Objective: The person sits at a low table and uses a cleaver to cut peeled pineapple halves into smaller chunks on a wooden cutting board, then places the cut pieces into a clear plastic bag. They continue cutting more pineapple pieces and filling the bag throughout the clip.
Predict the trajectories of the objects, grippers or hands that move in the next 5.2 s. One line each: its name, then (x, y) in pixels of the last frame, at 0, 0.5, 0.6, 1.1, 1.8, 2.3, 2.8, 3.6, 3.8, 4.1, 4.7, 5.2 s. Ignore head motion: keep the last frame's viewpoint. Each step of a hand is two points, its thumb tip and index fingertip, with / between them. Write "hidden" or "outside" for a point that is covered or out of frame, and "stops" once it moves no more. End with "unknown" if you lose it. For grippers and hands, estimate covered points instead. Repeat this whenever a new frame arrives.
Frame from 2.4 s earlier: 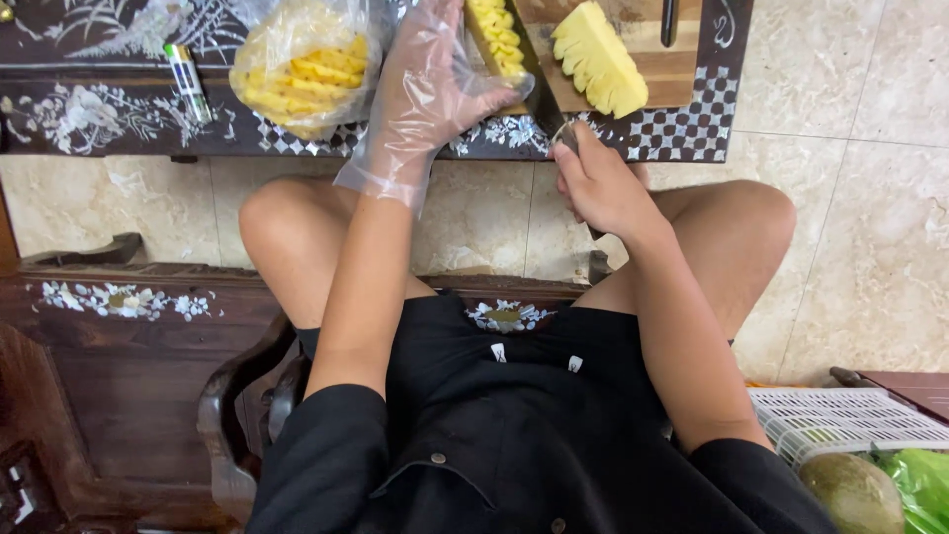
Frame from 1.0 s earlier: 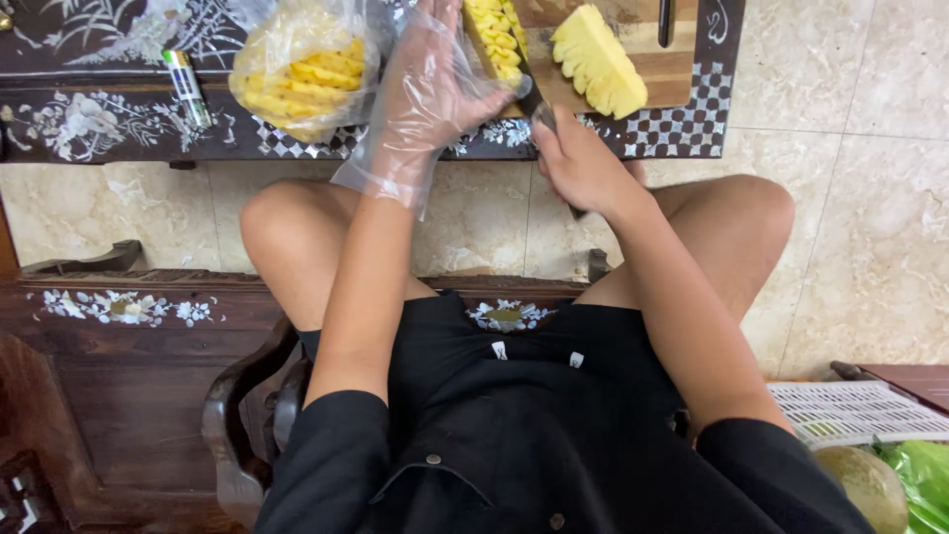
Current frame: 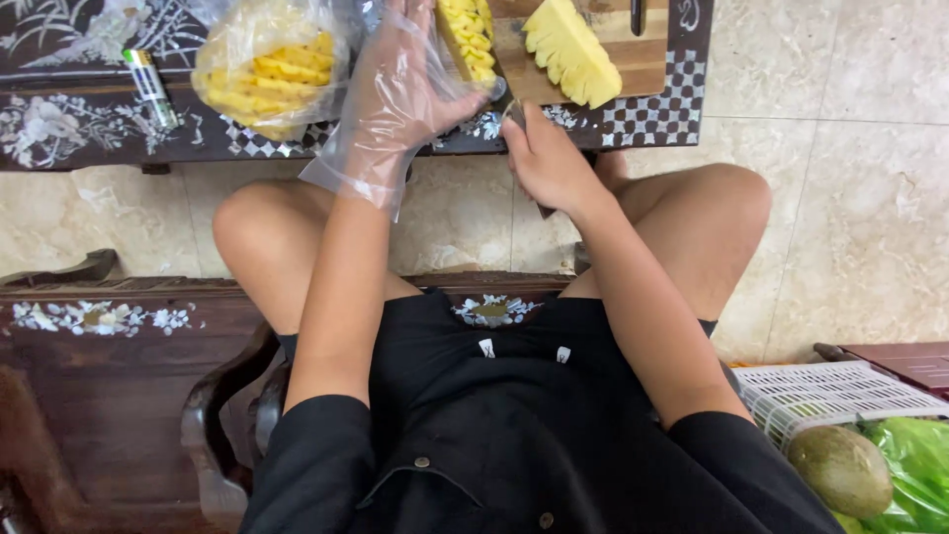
cleaver with wooden handle: (500, 82) (517, 81) (521, 76) (524, 66) (615, 24) (628, 15) outside outside outside outside outside (588, 17)
peeled pineapple wedge, larger: (469, 39) (470, 33) (474, 30) (488, 22) (508, 6) (516, 3) outside outside hidden hidden hidden hidden
peeled pineapple wedge, smaller: (571, 52) (571, 52) (571, 52) (571, 52) (571, 52) (571, 52) (571, 52) (571, 52) (571, 52) (590, 70) (521, 39) (499, 44)
left hand: (481, 90)/outside (486, 86)/outside (484, 84)/outside (497, 92)/outside outside (522, 17)/outside outside outside outside (596, 101)/(613, 24) (537, 11)/(515, 9) (520, 71)/(490, 29)
right hand: (506, 125)/(514, 129) (541, 137)/(536, 151) (543, 127)/(532, 144) (566, 109)/(540, 135) (632, 71)/(596, 87) (639, 66)/(601, 82) (655, 52)/(618, 64) (686, 40)/(649, 46) (695, 36)/(657, 42) (718, 26)/(680, 26) (689, 32)/(653, 36) (584, 74)/(564, 79)

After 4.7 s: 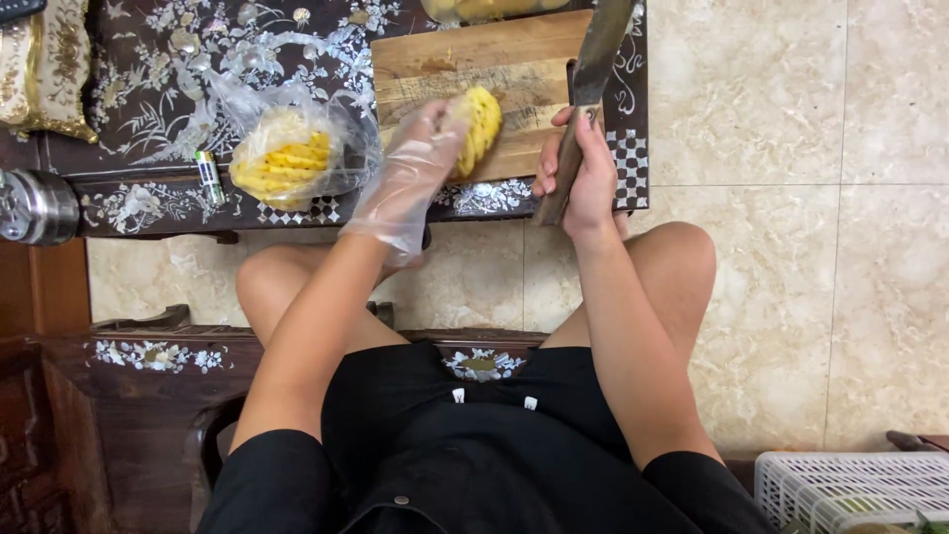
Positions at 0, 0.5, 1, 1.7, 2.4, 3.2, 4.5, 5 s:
cleaver with wooden handle: (590, 77) (512, 112) (473, 134) (402, 182) (505, 151) (476, 158) (465, 164) (458, 162)
peeled pineapple wedge, smaller: (473, 131) (451, 137) (443, 138) (443, 138) (443, 138) (446, 135) (438, 121) (431, 120)
left hand: (464, 113)/(458, 110) (455, 157)/(435, 128) (328, 138)/(366, 106) (255, 104)/(321, 64) (450, 193)/(408, 117) (444, 185)/(424, 120) (437, 164)/(413, 103) (431, 162)/(403, 103)
right hand: (588, 116)/(562, 121) (513, 155)/(504, 159) (457, 214)/(475, 197) (387, 272)/(409, 256) (506, 190)/(505, 200) (479, 203)/(487, 212) (468, 200)/(478, 203) (458, 198)/(471, 201)

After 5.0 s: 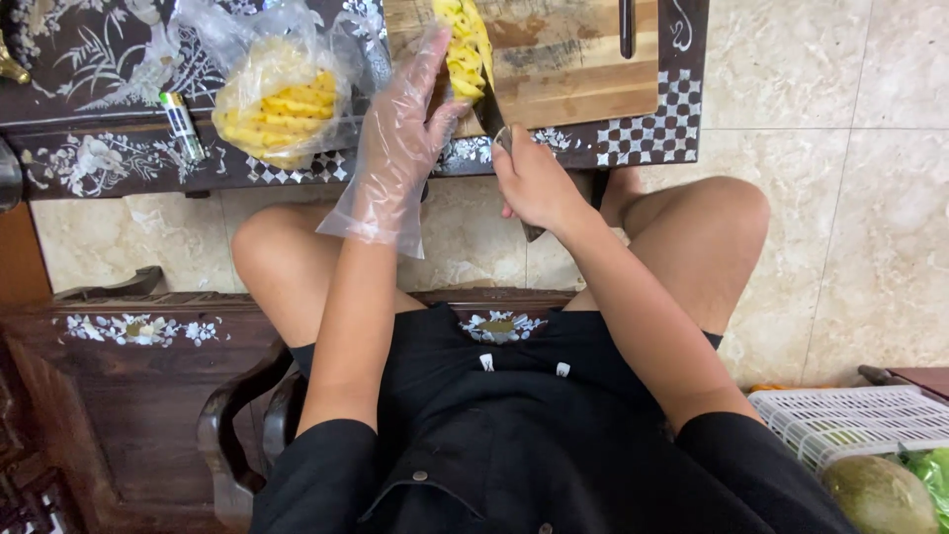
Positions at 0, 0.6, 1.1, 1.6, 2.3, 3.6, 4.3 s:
cleaver with wooden handle: (492, 104) (496, 106) (598, 62) (629, 47) (619, 51) (624, 46) (585, 62)
peeled pineapple wedge, smaller: (464, 49) (460, 40) (480, 38) (487, 31) (489, 32) outside hidden
left hand: (465, 103)/(442, 24) (463, 95)/(427, 23) (520, 68)/outside (483, 67)/outside (499, 73)/(469, 11) outside (415, 123)/(396, 72)
right hand: (493, 148)/(504, 151) (505, 155)/(508, 158) (594, 102)/(578, 112) (608, 97)/(604, 102) (598, 102)/(599, 104) (591, 113)/(591, 108) (564, 127)/(565, 123)

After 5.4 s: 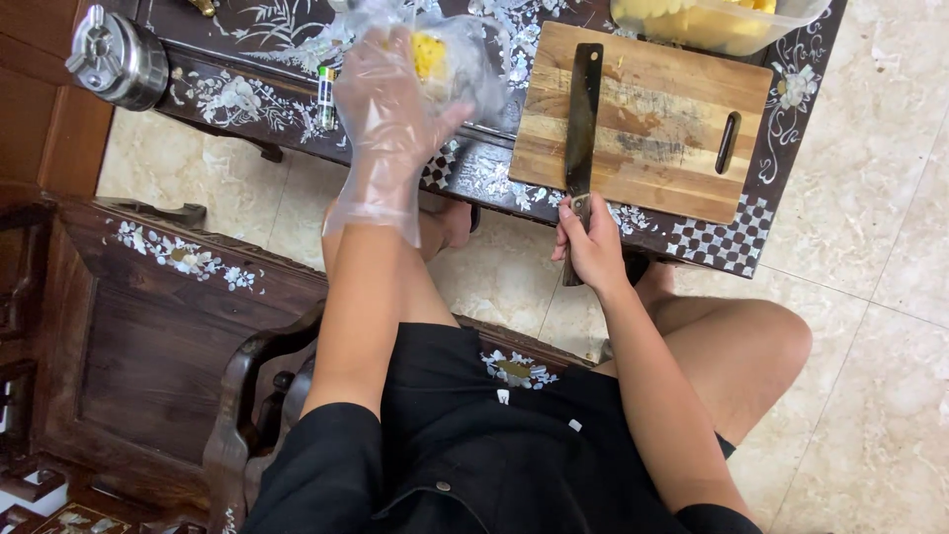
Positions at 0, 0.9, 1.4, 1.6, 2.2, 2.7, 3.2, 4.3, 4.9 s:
cleaver with wooden handle: (580, 163) (567, 157) (605, 158) (686, 156) (795, 163) (709, 137) (705, 140) (719, 139) (720, 132)
whole peeled pineapple: (415, 71) (436, 103) (525, 124) (589, 143) (620, 188) (636, 186) (615, 156) (632, 135) (659, 119)
clear plastic bag: (439, 71) (452, 99) (527, 112) (605, 143) (627, 185) (625, 185) (620, 158) (630, 136) (659, 122)
left hand: (455, 87)/(389, 27) (458, 137)/(413, 65) (523, 133)/(518, 93) (607, 189)/(580, 106) (603, 224)/(619, 139) (634, 243)/(634, 145) (630, 205)/(594, 117) (632, 174)/(600, 88) (651, 145)/(660, 88)
right hand: (563, 208)/(564, 205) (551, 207)/(555, 204) (565, 210)/(583, 202) (626, 192)/(644, 193) (714, 160)/(740, 172) (650, 166)/(681, 166) (661, 162)/(671, 174) (657, 167)/(668, 163) (667, 153)/(676, 152)

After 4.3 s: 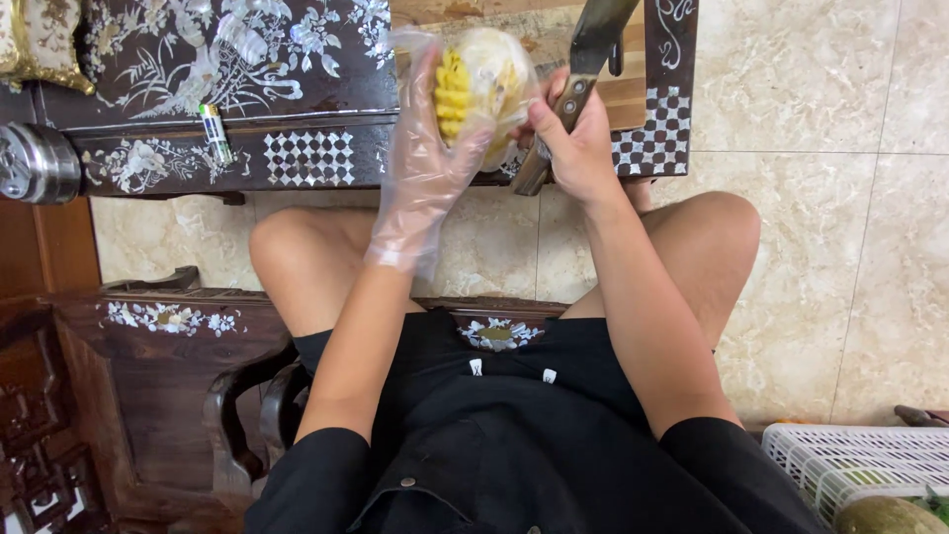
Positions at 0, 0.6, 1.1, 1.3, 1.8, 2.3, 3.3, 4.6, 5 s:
cleaver with wooden handle: (590, 52) (595, 42) (607, 35) (595, 39) (568, 60) (586, 60) (588, 56) (641, 43) (647, 49)
whole peeled pineapple: (480, 86) (515, 55) (522, 51) (513, 50) (486, 46) (502, 44) (514, 39) (447, 73) (405, 57)
clear plastic bag: (486, 86) (523, 57) (532, 49) (522, 49) (491, 56) (507, 65) (520, 72) (486, 85) (480, 75)
left hand: (496, 127)/(430, 47) (507, 89)/(488, 25) (510, 58)/(496, 54) (517, 71)/(487, 70) (485, 92)/(453, 109) (488, 107)/(482, 112) (531, 91)/(501, 20) (440, 46)/(445, 24) (358, 26)/(382, 11)
right hand: (535, 106)/(550, 96) (546, 86)/(559, 80) (554, 76)/(567, 75) (546, 81)/(560, 81) (518, 91)/(529, 84) (537, 91)/(546, 89) (550, 99)/(560, 91) (587, 83)/(600, 76) (592, 87)/(608, 73)

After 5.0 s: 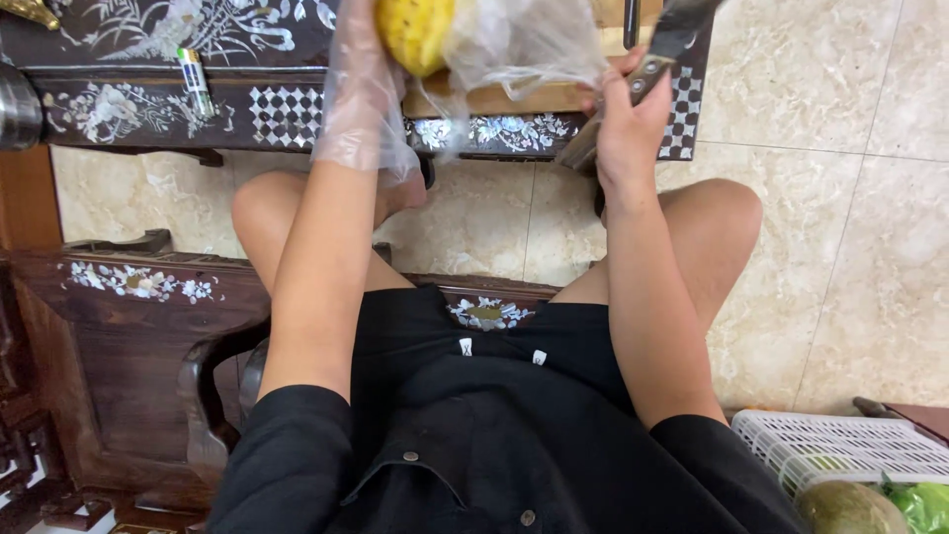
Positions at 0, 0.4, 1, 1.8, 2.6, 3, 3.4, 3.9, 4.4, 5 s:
cleaver with wooden handle: (670, 37) (707, 50) outside (518, 52) (587, 72) (530, 72) (506, 65) (514, 75) (520, 58) (526, 75)
whole peeled pineapple: (418, 27) (293, 69) (272, 82) (332, 76) (495, 32) (488, 34) (472, 32) (458, 26) (458, 28) (468, 32)
clear plastic bag: (522, 44) (529, 37) outside (171, 190) stops
left hand: outside (216, 73)/(263, 21) (203, 92)/(245, 42) (293, 97)/(297, 56) (528, 73)/outside (524, 87)/outside (517, 88)/outside (488, 80)/outside (487, 68)/outside (484, 56)/outside
right hand: (611, 74)/(628, 60) (618, 75)/(634, 70) (375, 6)/outside (509, 125)/(517, 117) (577, 126)/(570, 119) (539, 136)/(549, 129) (515, 132)/(543, 124) (515, 133)/(544, 126) (520, 99)/(546, 104) (525, 123)/(543, 128)

